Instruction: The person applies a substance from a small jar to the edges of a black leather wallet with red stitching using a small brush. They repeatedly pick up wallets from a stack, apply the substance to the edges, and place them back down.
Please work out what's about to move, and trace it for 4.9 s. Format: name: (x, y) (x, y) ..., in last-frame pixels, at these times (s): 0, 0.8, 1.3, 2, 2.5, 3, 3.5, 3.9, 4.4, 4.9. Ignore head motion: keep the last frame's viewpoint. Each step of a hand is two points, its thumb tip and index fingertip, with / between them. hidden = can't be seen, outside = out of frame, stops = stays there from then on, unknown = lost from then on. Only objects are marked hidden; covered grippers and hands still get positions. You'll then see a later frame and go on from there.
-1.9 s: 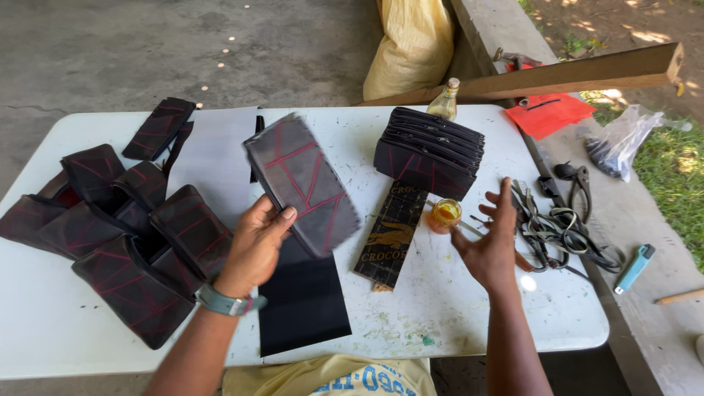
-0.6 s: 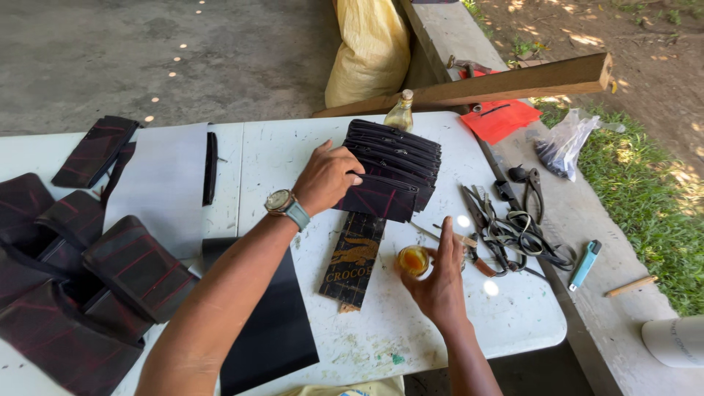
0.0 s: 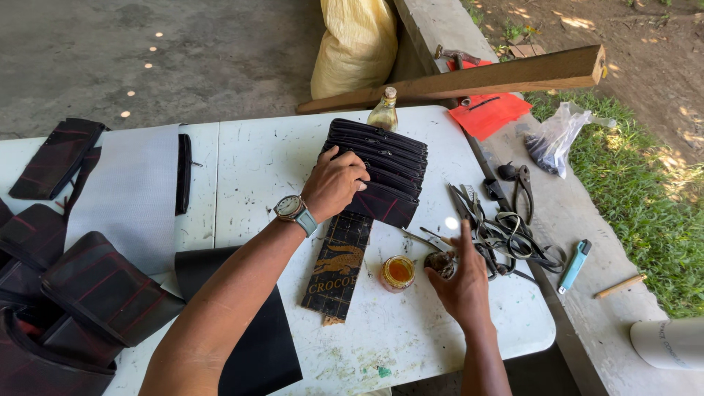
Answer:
black wallet with red stitching: (376, 202) (365, 212) stops
small glass jar of amber glue: (397, 273) (404, 271) (344, 288) (321, 359) (330, 288) (319, 311) (324, 298) (311, 312) (301, 292) (323, 273)
glue-crusted jar lid: (441, 264) (471, 268) (371, 279) (332, 343) (337, 272) (325, 292) (334, 272) (328, 288) (312, 270) (327, 249)
left hand: (363, 184)/(366, 184) (420, 294)/(419, 250) (368, 315)/(345, 267) outside/(365, 309) (359, 315)/(300, 229) (330, 353)/(318, 249) (339, 313)/(332, 240) (307, 346)/(334, 264) (321, 318)/(311, 239) (344, 285)/(313, 219)
right hand: (428, 271)/(470, 221) (475, 273)/(513, 230) (371, 294)/(410, 239) (348, 368)/(337, 259) (333, 300)/(367, 228) (328, 322)/(353, 243) (342, 280)/(342, 246) (322, 303)/(341, 291) (306, 301)/(318, 251) (312, 281)/(336, 228)

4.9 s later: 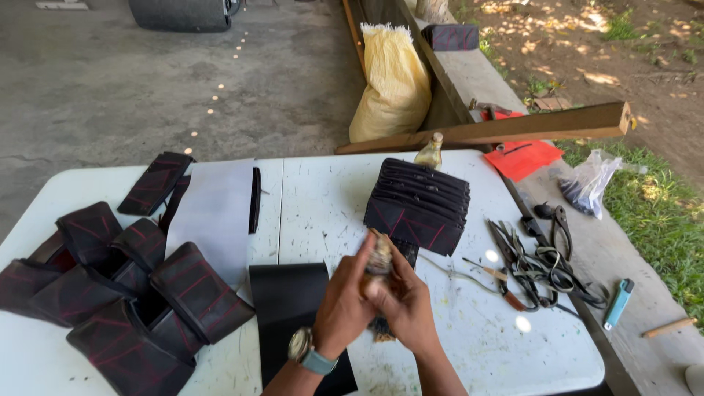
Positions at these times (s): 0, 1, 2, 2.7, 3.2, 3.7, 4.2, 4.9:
small glass jar of amber glue: (372, 283) (399, 291) (386, 307) (374, 355) (361, 298) (354, 291) (374, 329) (291, 279)
glue-crusted jar lid: (378, 260) (405, 283) (391, 295) (382, 336) (364, 278) (358, 275) (377, 310) (288, 256)
left hand: (391, 294)/(367, 232) (414, 306)/(411, 261) (403, 320)/(394, 286) (367, 394)/(380, 369) (385, 322)/(378, 280) (372, 301)/(350, 279) (389, 357)/(386, 331) (316, 290)/(296, 252)
right hand: (367, 286)/(385, 242) (392, 310)/(391, 262) (407, 304)/(389, 274) (398, 353)/(400, 350) (376, 303)/(378, 272) (352, 310)/(373, 269) (375, 272)/(377, 277) (470, 248)/(482, 220)

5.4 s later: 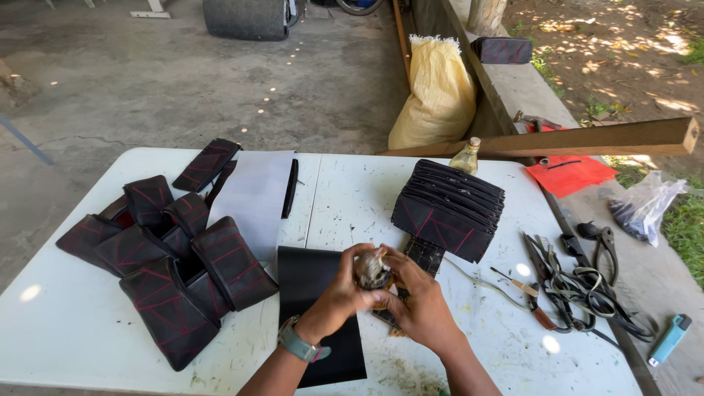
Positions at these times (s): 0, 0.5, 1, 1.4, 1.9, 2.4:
glue-crusted jar lid: (372, 267) (367, 255) (382, 258) (373, 245) (372, 254) (370, 252)
left hand: (379, 297)/(373, 244) (385, 255)/(384, 254) (396, 254)/(391, 259) (389, 243)/(382, 245) (378, 249)/(372, 230) (383, 247)/(379, 256)
right hand: (369, 297)/(385, 261) (391, 296)/(384, 260) (383, 313)/(388, 268) (409, 321)/(413, 273) (401, 269)/(382, 254) (384, 281)/(377, 265)

